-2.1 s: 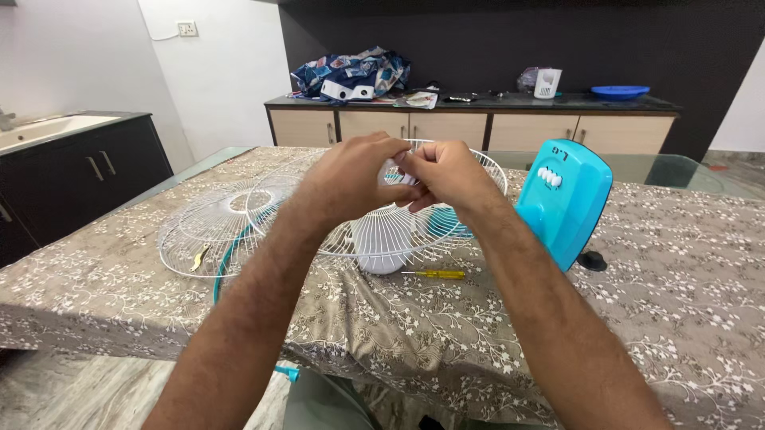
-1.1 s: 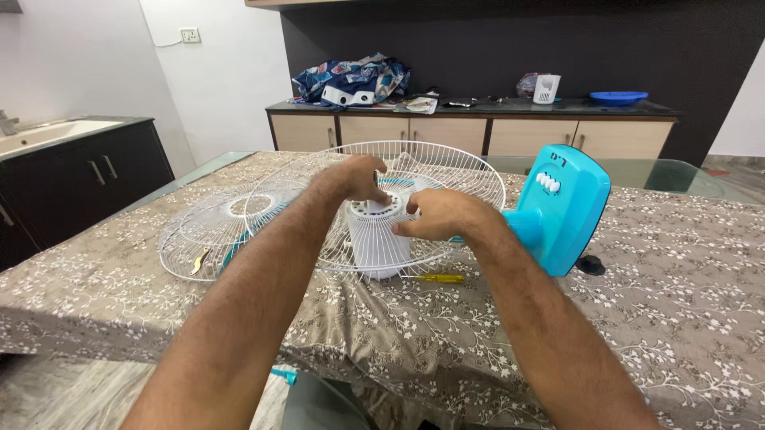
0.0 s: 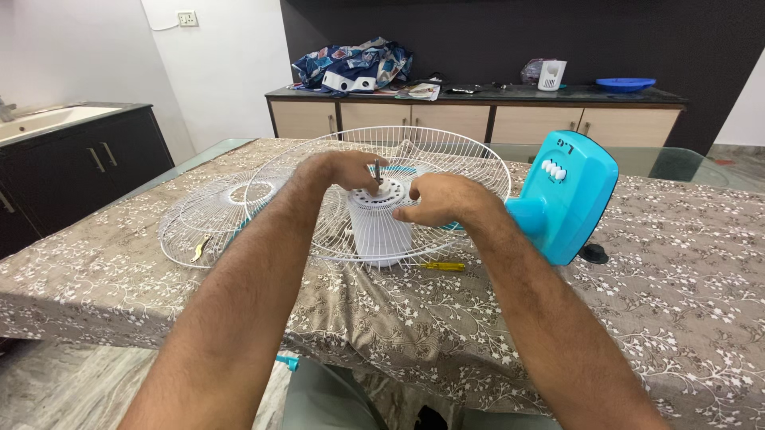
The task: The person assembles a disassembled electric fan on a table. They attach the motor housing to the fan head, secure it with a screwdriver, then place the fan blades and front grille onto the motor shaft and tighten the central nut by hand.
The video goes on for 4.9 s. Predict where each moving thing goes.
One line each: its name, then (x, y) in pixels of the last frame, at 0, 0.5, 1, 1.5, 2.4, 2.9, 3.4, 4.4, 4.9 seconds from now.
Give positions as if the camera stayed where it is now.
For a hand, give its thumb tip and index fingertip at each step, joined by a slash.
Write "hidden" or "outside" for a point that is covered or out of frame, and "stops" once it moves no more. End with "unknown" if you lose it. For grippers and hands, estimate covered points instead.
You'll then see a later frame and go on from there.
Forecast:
left hand: (372, 196)/(381, 165) (378, 197)/(372, 185) (353, 181)/(357, 184) (374, 205)/(376, 188) (373, 212)/(368, 172) (383, 205)/(371, 190) (387, 196)/(369, 186) (396, 196)/(380, 184) (392, 199)/(378, 188)
right hand: (399, 215)/(421, 199) (410, 196)/(420, 191) (402, 172)/(390, 159) (395, 183)/(383, 170) (395, 162)/(388, 160) (394, 164)/(392, 164) (493, 161)/(493, 186) (440, 208)/(420, 225) (422, 215)/(407, 228)

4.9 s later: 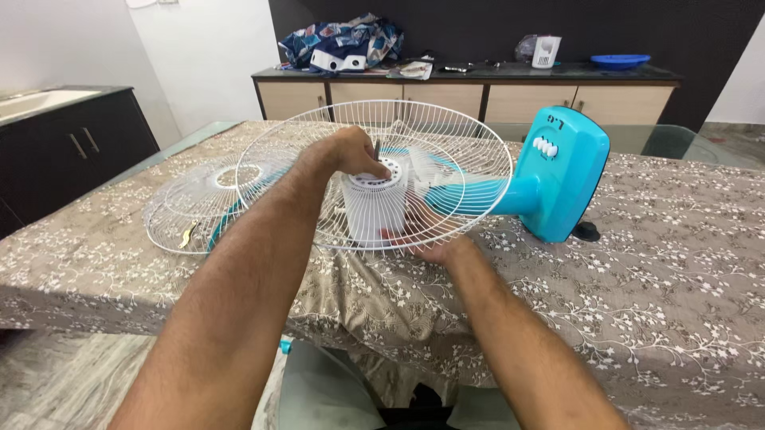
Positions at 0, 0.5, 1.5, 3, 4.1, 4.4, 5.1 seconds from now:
turquoise fan body with white motor: (502, 196) (502, 193) (490, 168) (506, 186) (491, 186) (503, 184) (503, 184)
left hand: (386, 180)/(371, 168) (383, 175)/(371, 167) (392, 178)/(384, 153) (395, 182)/(382, 162) (369, 181)/(368, 165) (379, 198)/(359, 174) (391, 211)/(360, 175)
right hand: (417, 196)/(402, 209) (409, 180)/(393, 189) (431, 164)/(411, 169) (527, 188)/(491, 197) (504, 180)/(525, 158) (394, 178)/(389, 149) (379, 188)/(377, 156)

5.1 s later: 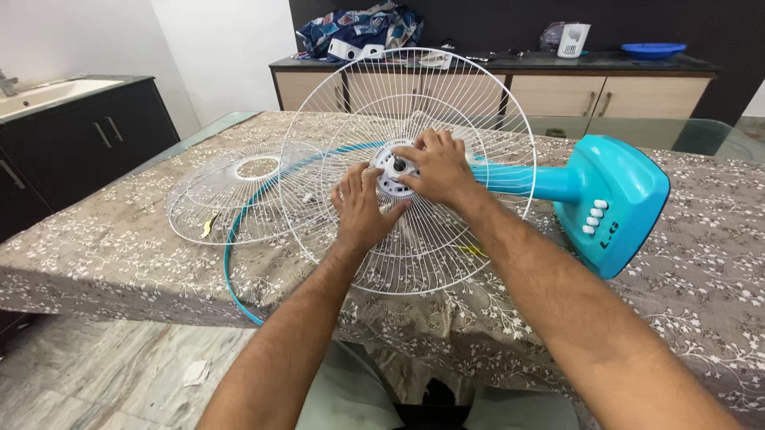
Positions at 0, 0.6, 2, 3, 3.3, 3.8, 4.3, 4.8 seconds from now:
right hand: (398, 184)/(396, 151) (392, 182)/(414, 157) (391, 181)/(409, 153) (389, 178)/(410, 149) (403, 184)/(417, 155) (402, 186)/(405, 154) (406, 185)/(415, 159) (397, 184)/(408, 152)

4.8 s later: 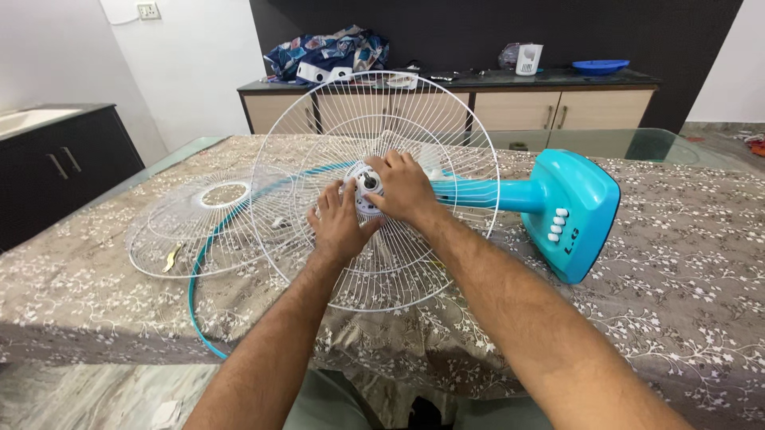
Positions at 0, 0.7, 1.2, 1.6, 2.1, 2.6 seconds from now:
right hand: (367, 199)/(376, 168) (358, 187)/(375, 162) (369, 201)/(382, 168) (370, 203)/(386, 166) (362, 198)/(385, 172) (364, 198)/(370, 165)

